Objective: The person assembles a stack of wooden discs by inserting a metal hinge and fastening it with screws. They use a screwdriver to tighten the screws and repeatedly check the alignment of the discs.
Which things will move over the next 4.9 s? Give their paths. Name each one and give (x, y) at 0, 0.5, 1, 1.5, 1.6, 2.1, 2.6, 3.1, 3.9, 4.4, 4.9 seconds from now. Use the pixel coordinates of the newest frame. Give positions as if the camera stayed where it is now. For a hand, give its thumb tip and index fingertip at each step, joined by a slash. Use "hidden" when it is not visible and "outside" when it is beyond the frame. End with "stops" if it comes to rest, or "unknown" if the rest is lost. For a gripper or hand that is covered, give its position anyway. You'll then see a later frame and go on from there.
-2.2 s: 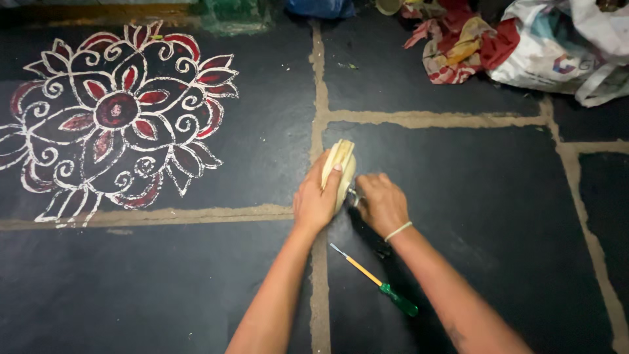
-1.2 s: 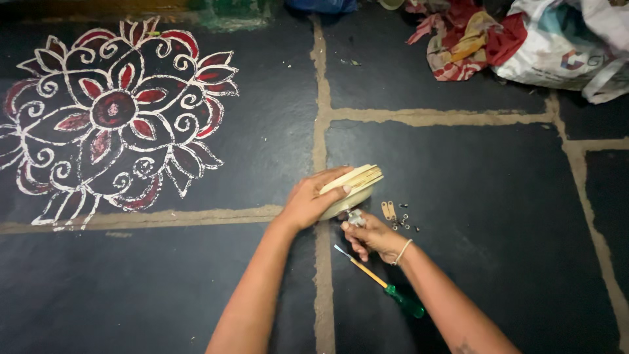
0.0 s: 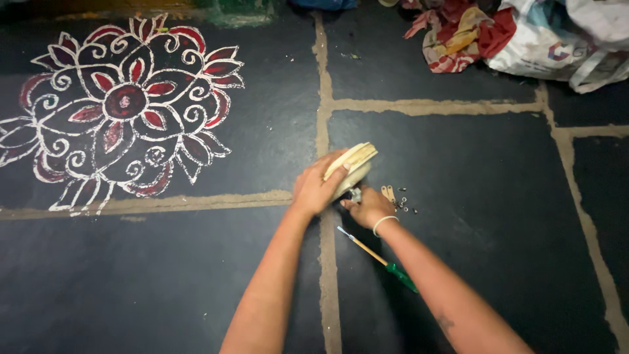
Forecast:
cream round disc assembly with metal shaft: (350, 169) (348, 167) (347, 173) (352, 170) (353, 169) (355, 162) (331, 172) (337, 200) stops
green-handled screwdriver with yellow shaft: (383, 262) (383, 262) (383, 262) (383, 262) (383, 262) (383, 262) (383, 262) (383, 262) (457, 248) (451, 199) (453, 199)
left hand: (346, 168)/(345, 151) (345, 166)/(340, 149) (341, 170)/(343, 155) (347, 170)/(347, 152) (348, 167)/(348, 150) (354, 159)/(349, 143) (305, 152)/(312, 148) (311, 186)/(301, 173) (351, 205)/(323, 170) (336, 214)/(328, 171) (354, 195)/(328, 175)
right hand: (344, 205)/(357, 193) (346, 195)/(361, 182) (347, 201)/(348, 210) (350, 198)/(353, 207) (350, 196)/(356, 207) (354, 195)/(369, 184) (348, 188)/(353, 176) (345, 197)/(341, 184) (469, 257)/(464, 249) (458, 212)/(451, 199) (457, 207)/(456, 201)

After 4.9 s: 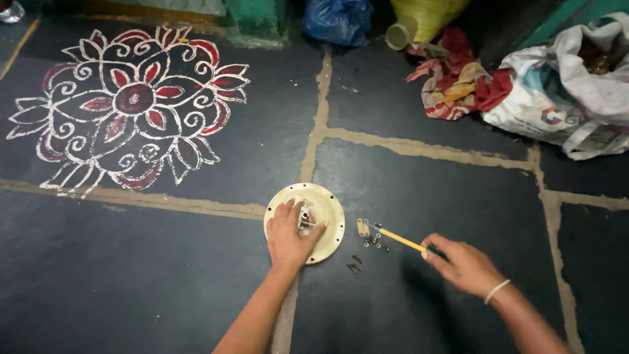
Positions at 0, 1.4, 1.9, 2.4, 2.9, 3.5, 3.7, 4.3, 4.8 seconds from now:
cream round disc assembly with metal shaft: (305, 223) (291, 236) (318, 240) (310, 243) (332, 262) (325, 248) (329, 249) (320, 245) (317, 245)
left hand: (325, 224)/(303, 200) (255, 209)/(272, 214) (277, 218)/(302, 221) (275, 225)/(294, 235) (308, 253)/(302, 237) (303, 231)/(298, 218) (312, 234)/(304, 219) (332, 261)/(316, 223) (330, 255)/(319, 221)
right hand: (427, 255)/(428, 249) (284, 254)/(300, 226) (319, 242)/(336, 221) (306, 255)/(322, 226) (355, 246)/(334, 238) (348, 245)/(338, 222) (350, 237)/(334, 223) (337, 242)/(340, 223) (333, 239)/(335, 214)

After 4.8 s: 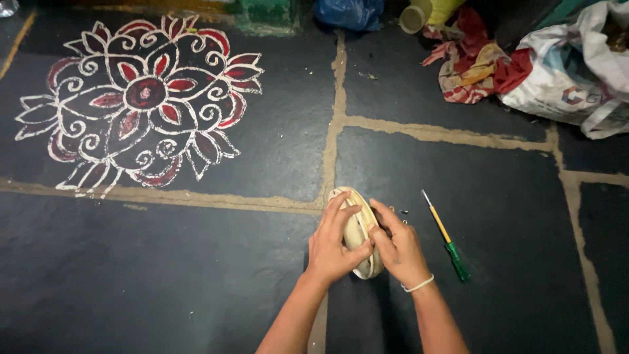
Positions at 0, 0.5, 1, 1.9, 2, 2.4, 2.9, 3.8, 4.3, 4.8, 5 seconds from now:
cream round disc assembly with metal shaft: (356, 232) (349, 226) (361, 222) (322, 232) (323, 234) (318, 223) stops
green-handled screwdriver with yellow shaft: (445, 236) (445, 236) (445, 236) (444, 226) (444, 231) (426, 224) (414, 273) (386, 256) (386, 259) (391, 268) (398, 268)
left hand: (370, 241)/(357, 207) (363, 233)/(344, 201) (352, 241)/(335, 226) (342, 240)/(297, 212) (340, 232)/(298, 210) (332, 217)/(301, 193) (335, 218)/(302, 193) (338, 217)/(301, 194) (342, 220)/(305, 194) (331, 214)/(296, 196) (333, 217)/(298, 195)
right hand: (372, 225)/(372, 200) (363, 217)/(372, 195) (372, 218)/(379, 200) (441, 242)/(459, 233) (439, 249)/(455, 241) (433, 235)/(429, 235) (418, 283)/(418, 275) (391, 268)/(395, 265) (390, 269)/(395, 270) (395, 276)/(399, 276) (403, 276)/(408, 277)

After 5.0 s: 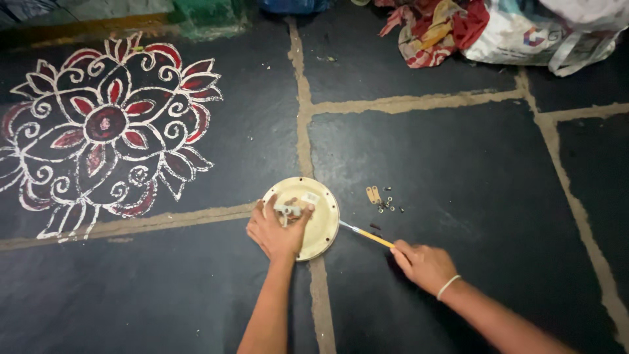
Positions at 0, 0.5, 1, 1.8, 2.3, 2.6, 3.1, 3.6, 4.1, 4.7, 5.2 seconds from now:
cream round disc assembly with metal shaft: (300, 218) (300, 216) (300, 217) (290, 212) (274, 211) (261, 213) (286, 222) (286, 224) (286, 224) (281, 213) (292, 214)
green-handled screwdriver with yellow shaft: (387, 244) (367, 234) (377, 236) (372, 240) (347, 237) (260, 266) (361, 208) (358, 218) (372, 229) (375, 235) (391, 238)
left hand: (313, 209)/(275, 195) (320, 212)/(282, 190) (316, 208)/(276, 194) (300, 203)/(265, 190) (263, 196)/(251, 194) (246, 195)/(245, 192) (302, 229)/(277, 190) (304, 248)/(255, 222) (299, 211)/(273, 198) (263, 184)/(254, 187) (297, 198)/(279, 200)
right hand: (392, 251)/(398, 250) (380, 246)/(382, 247) (383, 242)/(393, 246) (376, 246)/(380, 248) (350, 242)/(357, 245) (268, 276)/(282, 275) (362, 217)/(357, 229) (361, 227)/(361, 235) (372, 237)/(375, 237) (378, 243)/(378, 237) (389, 246)/(394, 239)

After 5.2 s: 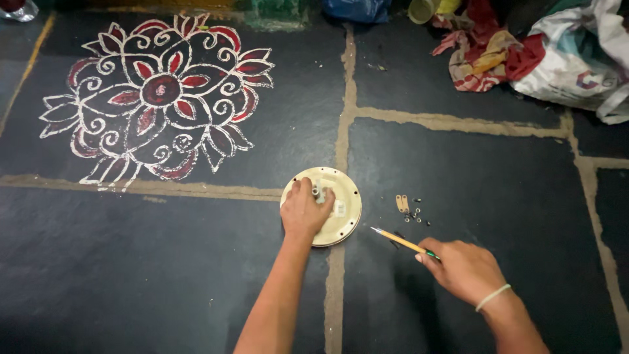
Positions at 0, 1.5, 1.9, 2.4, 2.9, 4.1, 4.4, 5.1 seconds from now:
cream round disc assembly with metal shaft: (321, 206) (325, 207) (326, 207) (326, 207) (323, 205) (297, 194) (293, 193) (313, 213)
green-handled screwdriver with yellow shaft: (419, 249) (377, 226) (399, 231) (418, 239) (410, 239) (358, 215) (351, 215) (415, 200)
left hand: (330, 192)/(312, 190) (349, 204)/(307, 179) (347, 203)/(307, 181) (336, 197)/(300, 178) (329, 190)/(299, 178) (273, 174)/(270, 184) (269, 175)/(267, 185) (325, 205)/(302, 184)
right hand: (417, 256)/(421, 250) (386, 244)/(389, 250) (402, 243)/(410, 247) (415, 247)/(418, 248) (409, 252)/(409, 245) (366, 232)/(369, 226) (360, 231)/(362, 225) (419, 216)/(422, 211)

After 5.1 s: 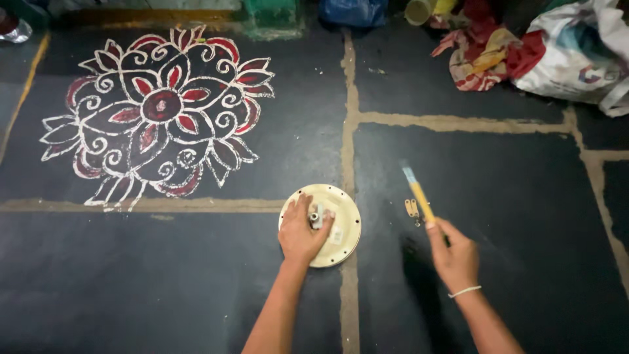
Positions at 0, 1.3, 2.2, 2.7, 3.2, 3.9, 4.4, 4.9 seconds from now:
cream round disc assembly with metal shaft: (320, 225) (372, 229) (352, 237) (369, 226) (375, 216) (383, 210) (376, 214) (379, 213)
green-handled screwdriver with yellow shaft: (427, 211) (474, 261) stops
left hand: (333, 217)/(309, 196) (344, 243)/(332, 229) (331, 250)/(323, 232) (368, 233)/(356, 211) (371, 216)/(366, 196) (376, 216)/(373, 194) (367, 207)/(361, 187) (381, 219)/(365, 197)
right hand: (429, 224)/(432, 218) (380, 240)/(394, 218) (377, 220)/(377, 228) (402, 216)/(389, 221) (402, 234)/(398, 220) (398, 238)/(405, 217) (395, 244)/(409, 223) (397, 229)/(420, 221)

